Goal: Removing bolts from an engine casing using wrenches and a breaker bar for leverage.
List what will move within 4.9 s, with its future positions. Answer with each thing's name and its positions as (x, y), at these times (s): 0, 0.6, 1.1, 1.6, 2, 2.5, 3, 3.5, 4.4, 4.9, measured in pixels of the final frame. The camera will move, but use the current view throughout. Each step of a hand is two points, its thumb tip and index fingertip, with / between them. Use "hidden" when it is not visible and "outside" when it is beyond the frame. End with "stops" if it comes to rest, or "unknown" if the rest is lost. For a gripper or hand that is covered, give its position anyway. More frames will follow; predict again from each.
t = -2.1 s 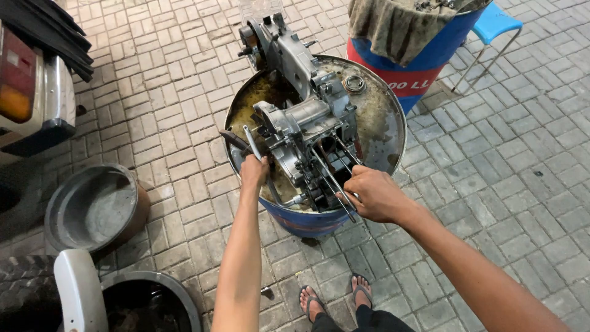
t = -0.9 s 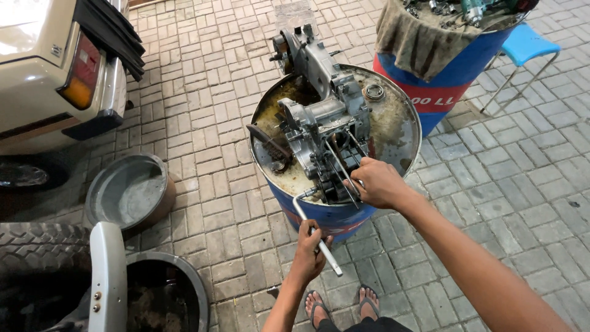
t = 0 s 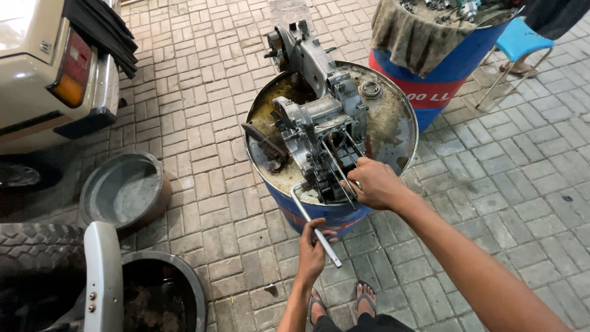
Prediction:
L-shaped silver breaker bar: (315, 230) (302, 240) (307, 235) (309, 234) (305, 234) (304, 231) (306, 232) (306, 233) (303, 231) (307, 233)
left hand: (324, 236)/(326, 221) (301, 236)/(311, 239) (306, 230)/(317, 232) (308, 230)/(320, 232) (305, 228)/(316, 232) (306, 225)/(315, 231) (306, 227)/(314, 231) (307, 228)/(315, 230) (304, 227)/(311, 232) (312, 228)/(317, 233)

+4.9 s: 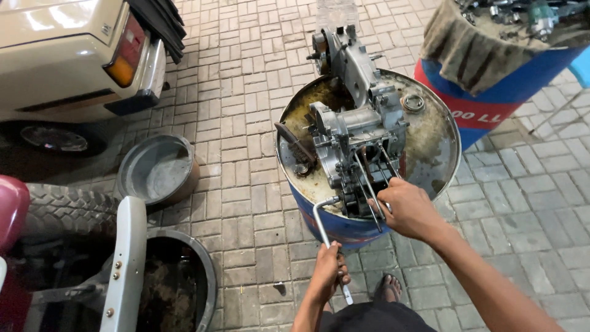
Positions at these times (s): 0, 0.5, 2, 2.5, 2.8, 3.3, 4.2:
L-shaped silver breaker bar: (328, 246) (328, 245) (303, 165) (302, 168) (303, 166) (289, 162) (295, 242)
small chrome socket: (333, 200) (335, 198) (336, 196) (334, 199) (333, 199) (315, 198) (331, 288)
left hand: (334, 242)/(338, 248) (337, 246)/(336, 249) (313, 153)/(308, 162) (310, 166)/(305, 169) (307, 165)/(304, 169) (291, 157)/(290, 157) (298, 235)/(304, 235)
right hand: (371, 202)/(391, 212) (371, 201)/(395, 213) (378, 199)/(387, 209) (376, 200)/(387, 209) (374, 198)/(385, 209) (380, 203)/(389, 211) (549, 201)/(539, 222)

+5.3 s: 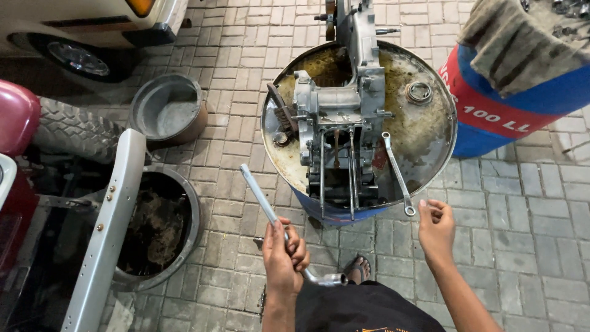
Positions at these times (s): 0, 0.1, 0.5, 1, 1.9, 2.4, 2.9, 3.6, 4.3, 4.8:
L-shaped silver breaker bar: (278, 228) (285, 224) (330, 216) (325, 230) (340, 226) (333, 223) (320, 244) (226, 284) (228, 248) (245, 281)
silver double-ended ring wrench: (398, 173) (398, 173) (398, 173) (408, 169) (436, 171) stops
small chrome socket: (336, 279) (347, 278) (388, 280) (387, 287) (399, 283) (382, 284) (350, 272) (302, 255) (207, 257) (210, 244)
left hand: (278, 222)/(289, 225) (287, 222)/(297, 222) (336, 217)/(348, 219) (330, 228)/(339, 226) (346, 222)/(354, 224) (342, 223)/(350, 227) (328, 245)/(334, 240) (214, 284)/(229, 280) (189, 278)/(198, 230) (239, 286)/(234, 281)
right hand: (423, 202)/(427, 203) (405, 215)/(396, 224) (385, 235)/(383, 244) (411, 187)/(418, 193) (419, 178)/(433, 200) (377, 290)/(369, 295) (359, 315)/(360, 313) (272, 282)/(254, 273) (230, 247)/(241, 261) (225, 279)/(251, 297)

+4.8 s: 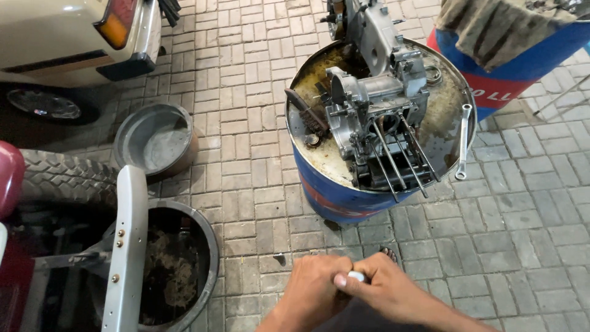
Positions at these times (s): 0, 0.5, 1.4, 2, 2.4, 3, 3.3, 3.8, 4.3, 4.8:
L-shaped silver breaker bar: (355, 277) (416, 259) (393, 270) (389, 263) (387, 199) (396, 230) (358, 233) (345, 221) (339, 227) (342, 216)
small chrome socket: (302, 249) (294, 241) (314, 272) (284, 251) (283, 172) (282, 159) (281, 152) hidden hidden hidden
left hand: (347, 284)/(340, 281) (311, 243)/(302, 248) (320, 280)/(327, 253) (296, 217)/(291, 245) (306, 137)/(295, 169) (312, 108)/(312, 159) (262, 98)/(280, 134) (256, 95)/(263, 127) (256, 98)/(261, 130) (229, 90)/(246, 133)
right hand: (335, 279)/(370, 291) (400, 275)/(422, 293) (484, 255)/(468, 288) (443, 272)/(416, 255) (432, 214)/(407, 201) (448, 264)/(457, 290) (407, 292)/(425, 298) (402, 279)/(420, 287) (390, 287)/(401, 290) (408, 254)/(419, 274)

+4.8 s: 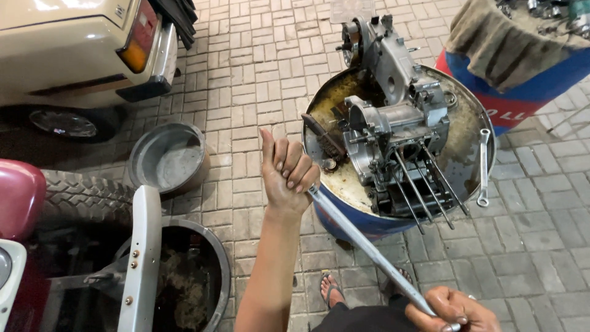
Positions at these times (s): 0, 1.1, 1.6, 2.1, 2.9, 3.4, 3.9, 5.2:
L-shaped silver breaker bar: (378, 258) (383, 262) (382, 273) (381, 289) (422, 322) outside (445, 309) (316, 217)
small chrome socket: hidden hidden hidden hidden hidden (350, 295) (337, 277) (368, 199)
left hand: (263, 130)/(279, 172) (273, 136)/(289, 168) (283, 142)/(294, 176) (298, 158)/(306, 196) (348, 266)/(349, 297) (357, 269)/(377, 304) (350, 234)/(369, 270) (336, 209)/(348, 203)

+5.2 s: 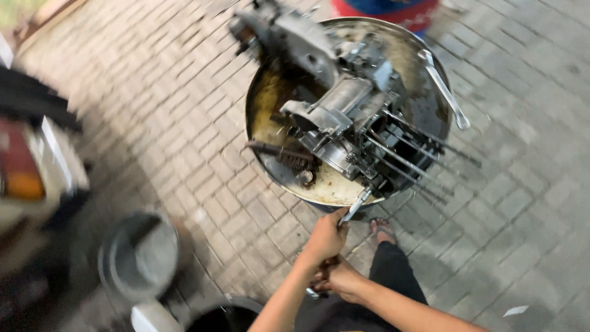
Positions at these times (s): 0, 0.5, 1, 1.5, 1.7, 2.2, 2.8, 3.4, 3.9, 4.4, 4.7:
L-shaped silver breaker bar: (330, 244) (322, 252) (325, 252) (327, 232) (316, 232) (313, 234) (316, 235) (306, 233) (312, 238) (309, 230) (309, 236)
small chrome socket: (366, 194) (364, 201) (361, 193) (361, 189) (357, 190) (353, 189) stops
left hand: (344, 226)/(350, 210) (340, 226)/(348, 228) (347, 224)/(348, 222) (336, 222)/(331, 222) (324, 226)/(320, 225) (325, 232)/(322, 232) (323, 234)/(314, 238) (323, 230)/(317, 232) (325, 230)/(323, 225) (322, 229)/(318, 228) (319, 225)/(328, 226)
right hand: (313, 264)/(307, 263) (305, 257)/(303, 265) (312, 255)/(308, 262) (315, 232)/(306, 242) (308, 241)/(299, 237) (300, 247)/(298, 249) (300, 243)/(294, 250) (289, 241)/(288, 238) (292, 241)/(293, 248) (289, 239)/(292, 243) (289, 244)/(285, 239)

